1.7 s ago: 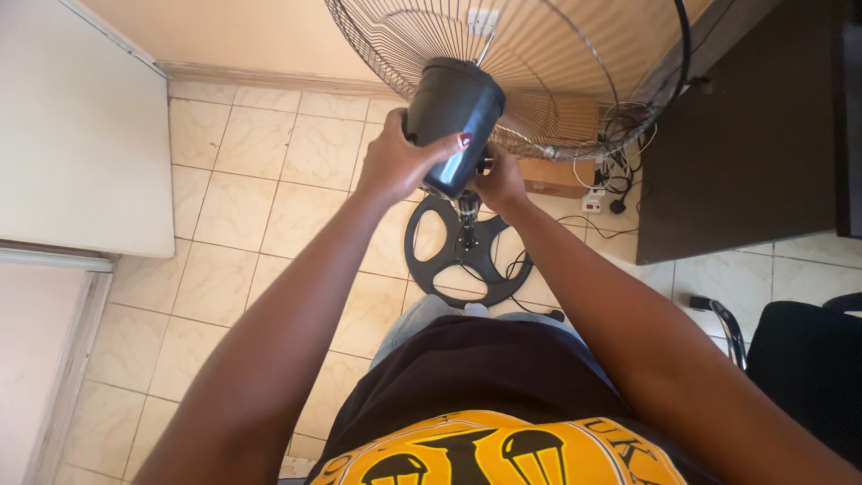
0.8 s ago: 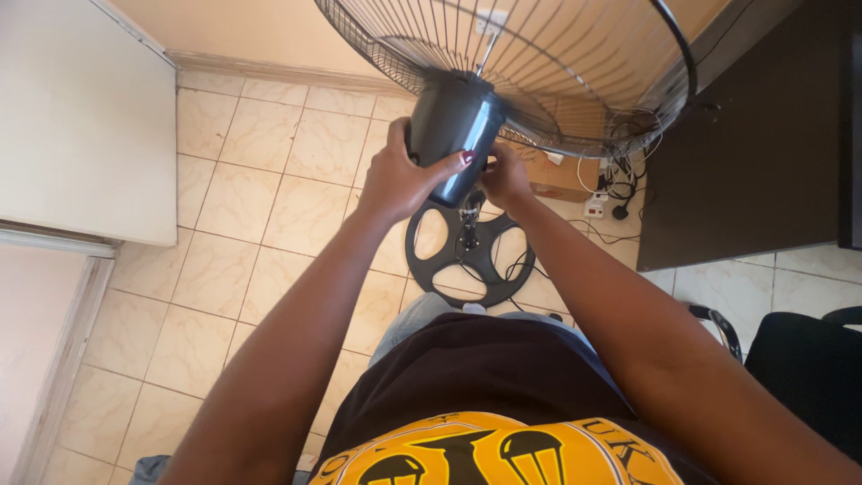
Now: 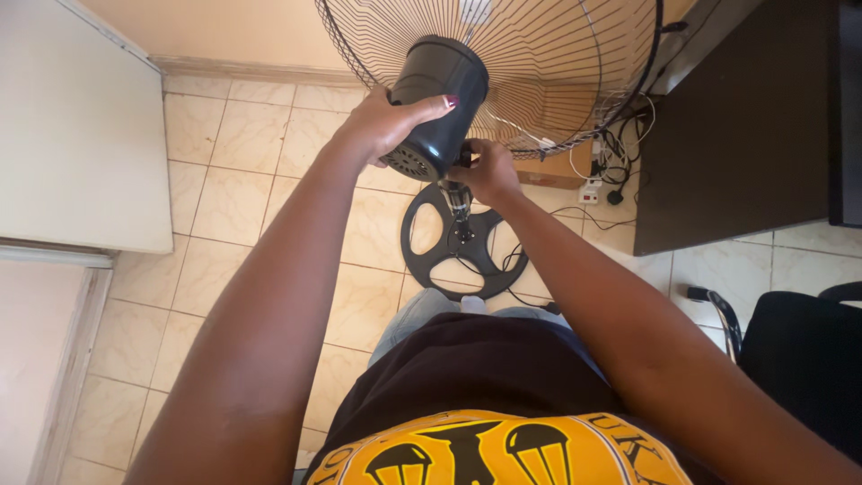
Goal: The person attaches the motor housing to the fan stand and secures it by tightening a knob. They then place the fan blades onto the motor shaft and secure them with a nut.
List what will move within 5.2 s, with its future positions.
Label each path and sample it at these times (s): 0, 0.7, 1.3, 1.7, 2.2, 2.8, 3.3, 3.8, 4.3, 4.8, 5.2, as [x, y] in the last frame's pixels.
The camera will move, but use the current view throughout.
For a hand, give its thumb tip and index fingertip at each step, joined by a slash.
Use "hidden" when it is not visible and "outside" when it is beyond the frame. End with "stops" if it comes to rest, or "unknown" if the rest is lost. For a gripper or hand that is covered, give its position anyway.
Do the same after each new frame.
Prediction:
black fan motor housing with wire grille: [438, 101] [434, 100] [436, 102] [438, 108] [443, 106] [443, 106] [441, 108] [444, 105] [437, 99] [424, 86] [449, 94]
left hand: [449, 106]/[392, 103] [448, 94]/[416, 118] [449, 96]/[420, 118] [449, 106]/[419, 125] [451, 104]/[419, 117] [453, 104]/[416, 116] [454, 110]/[416, 128] [456, 103]/[412, 115] [400, 88]/[410, 97] [390, 101]/[424, 95] [415, 127]/[439, 113]
right hand: [448, 175]/[459, 153] [443, 179]/[455, 159] [457, 184]/[460, 159] [456, 188]/[462, 164] [449, 193]/[464, 168] [449, 184]/[460, 160] [449, 188]/[459, 160] [454, 185]/[459, 159] [483, 145]/[486, 128] [372, 117]/[429, 75] [414, 111]/[483, 88]

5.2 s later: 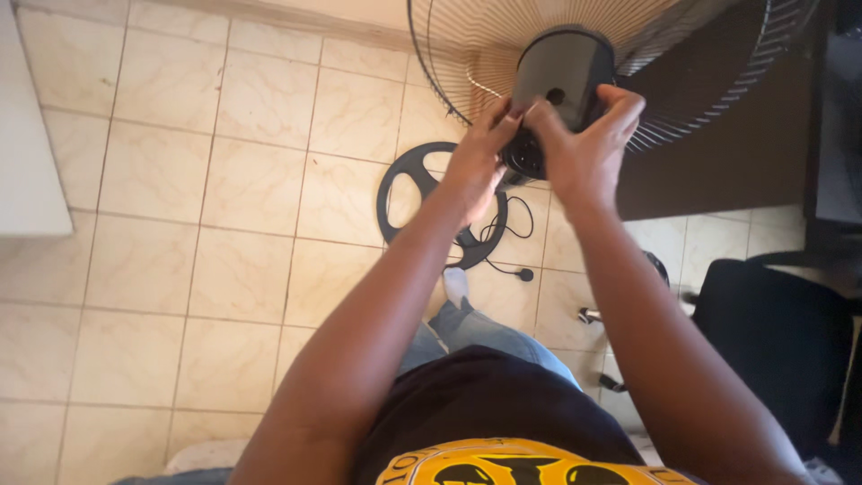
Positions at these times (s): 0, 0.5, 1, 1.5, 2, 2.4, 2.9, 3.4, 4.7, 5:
black fan motor housing with wire grille: [560, 89] [576, 94] [576, 93] [574, 93] [578, 82] [581, 88] [565, 89] [557, 89] [541, 90] [535, 81]
left hand: [514, 118]/[518, 100] [504, 145]/[515, 120] [509, 164]/[514, 149] [535, 184]/[535, 164] [530, 189]/[529, 169] [531, 190]/[528, 166] [569, 207]/[538, 149] [574, 207]/[532, 152] [536, 71]/[508, 107] [576, 55]/[517, 79]
right hand: [535, 106]/[606, 91] [548, 111]/[631, 74] [561, 129]/[633, 60] [574, 142]/[621, 49] [585, 129]/[630, 45] [587, 124]/[636, 52] [562, 131]/[618, 57] [548, 132]/[611, 57] [535, 122]/[593, 63] [533, 98]/[567, 53]

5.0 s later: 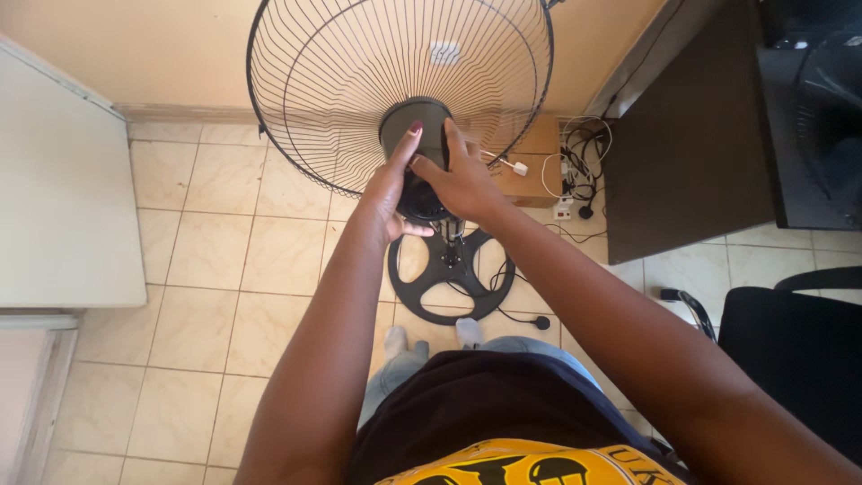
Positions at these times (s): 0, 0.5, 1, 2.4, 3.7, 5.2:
black fan motor housing with wire grille: [418, 150] [391, 150] [385, 152] [395, 150] [410, 148] [405, 139]
left hand: [414, 129]/[416, 149] [382, 131]/[387, 152] [368, 131]/[376, 158] [388, 132]/[392, 160] [406, 135]/[409, 142] [421, 176]/[357, 129]
right hand: [415, 163]/[456, 121] [453, 186]/[454, 183] [434, 212]/[421, 175] [432, 206]/[429, 183] [430, 216]/[431, 170] [424, 213]/[431, 183]

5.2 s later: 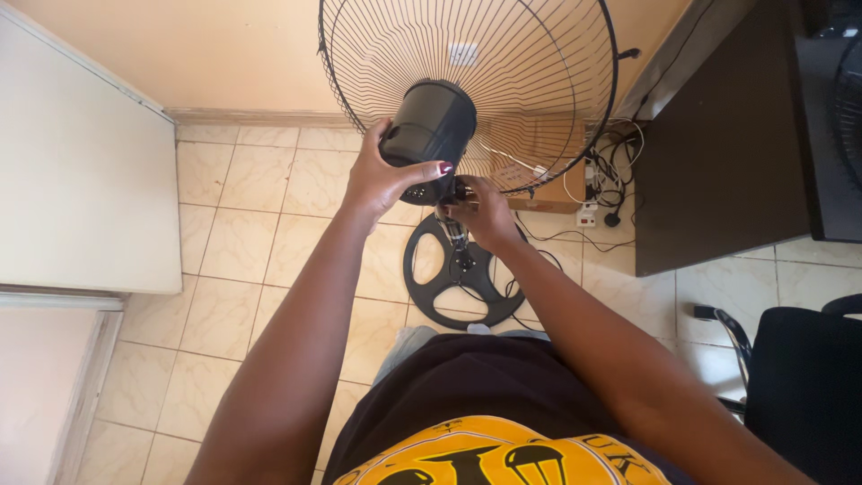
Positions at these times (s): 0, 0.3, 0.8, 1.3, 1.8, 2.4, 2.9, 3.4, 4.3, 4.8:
left hand: [443, 171]/[384, 122] [449, 182]/[386, 123] [448, 186]/[385, 122] [456, 179]/[386, 126] [464, 175]/[384, 133] [476, 169]/[389, 139] [449, 171]/[384, 126] [428, 178]/[385, 117] [454, 171]/[393, 132] [459, 167]/[389, 143]

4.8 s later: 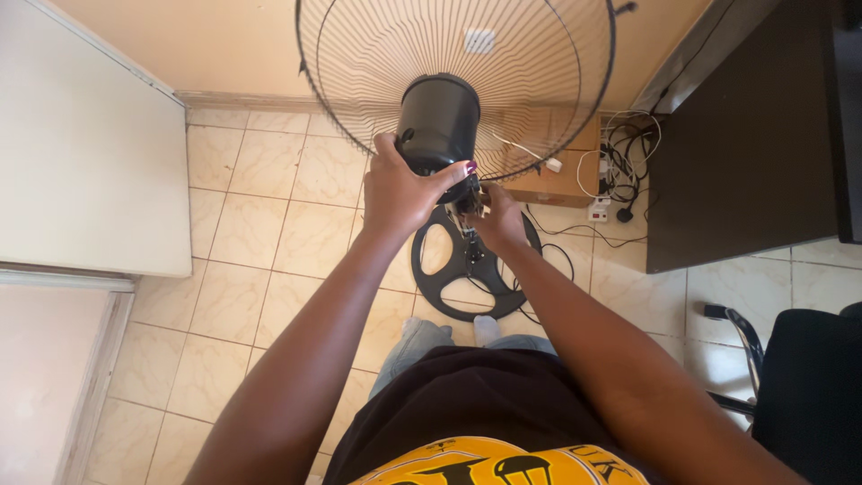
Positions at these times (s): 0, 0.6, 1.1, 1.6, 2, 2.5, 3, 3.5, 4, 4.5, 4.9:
small black tightening knob: [485, 201] [503, 205] [508, 192] [510, 199] [509, 207] [488, 196] [478, 191] [471, 187] stops
left hand: [470, 166]/[397, 139] [472, 166]/[393, 145] [452, 174]/[368, 124] [436, 182]/[365, 117] [423, 182]/[384, 114] [426, 190]/[388, 128] [449, 187]/[392, 136] [455, 188]/[390, 146] [458, 185]/[381, 142] [456, 187]/[385, 149] [448, 186]/[388, 149]
right hand: [465, 218]/[478, 187] [497, 206]/[499, 199] [497, 193]/[500, 183] [499, 200]/[502, 191] [500, 209]/[501, 202] [478, 197]/[476, 180] [476, 186]/[472, 186] [472, 180]/[476, 193] [470, 191]/[472, 189] [464, 171]/[472, 189] [471, 169]/[477, 202]

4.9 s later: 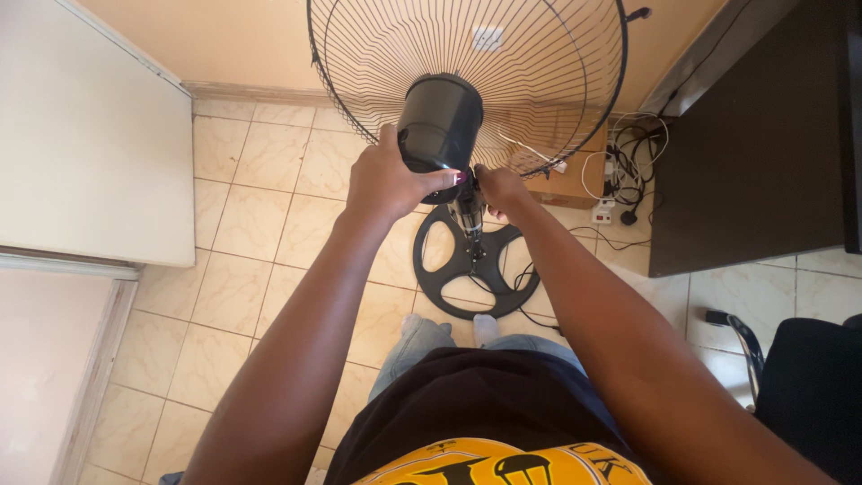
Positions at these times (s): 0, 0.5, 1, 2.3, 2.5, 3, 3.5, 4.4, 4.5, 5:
black fan motor housing with wire grille: [439, 129] [436, 131] [440, 133] [448, 143] [451, 158] [447, 155] [446, 160] [451, 151] [449, 151] [447, 161]
left hand: [457, 181]/[398, 143] [460, 164]/[386, 141] [467, 166]/[390, 113] [474, 199]/[401, 139] [480, 217]/[408, 153] [475, 214]/[402, 152] [476, 216]/[402, 156] [486, 210]/[394, 144] [480, 207]/[394, 142] [472, 208]/[408, 159]
right hand: [479, 164]/[484, 198] [478, 169]/[480, 201] [476, 173]/[477, 208] [483, 173]/[470, 199] [479, 165]/[473, 199] [487, 181]/[485, 173] [469, 195]/[464, 169] [466, 199]/[462, 176] stops

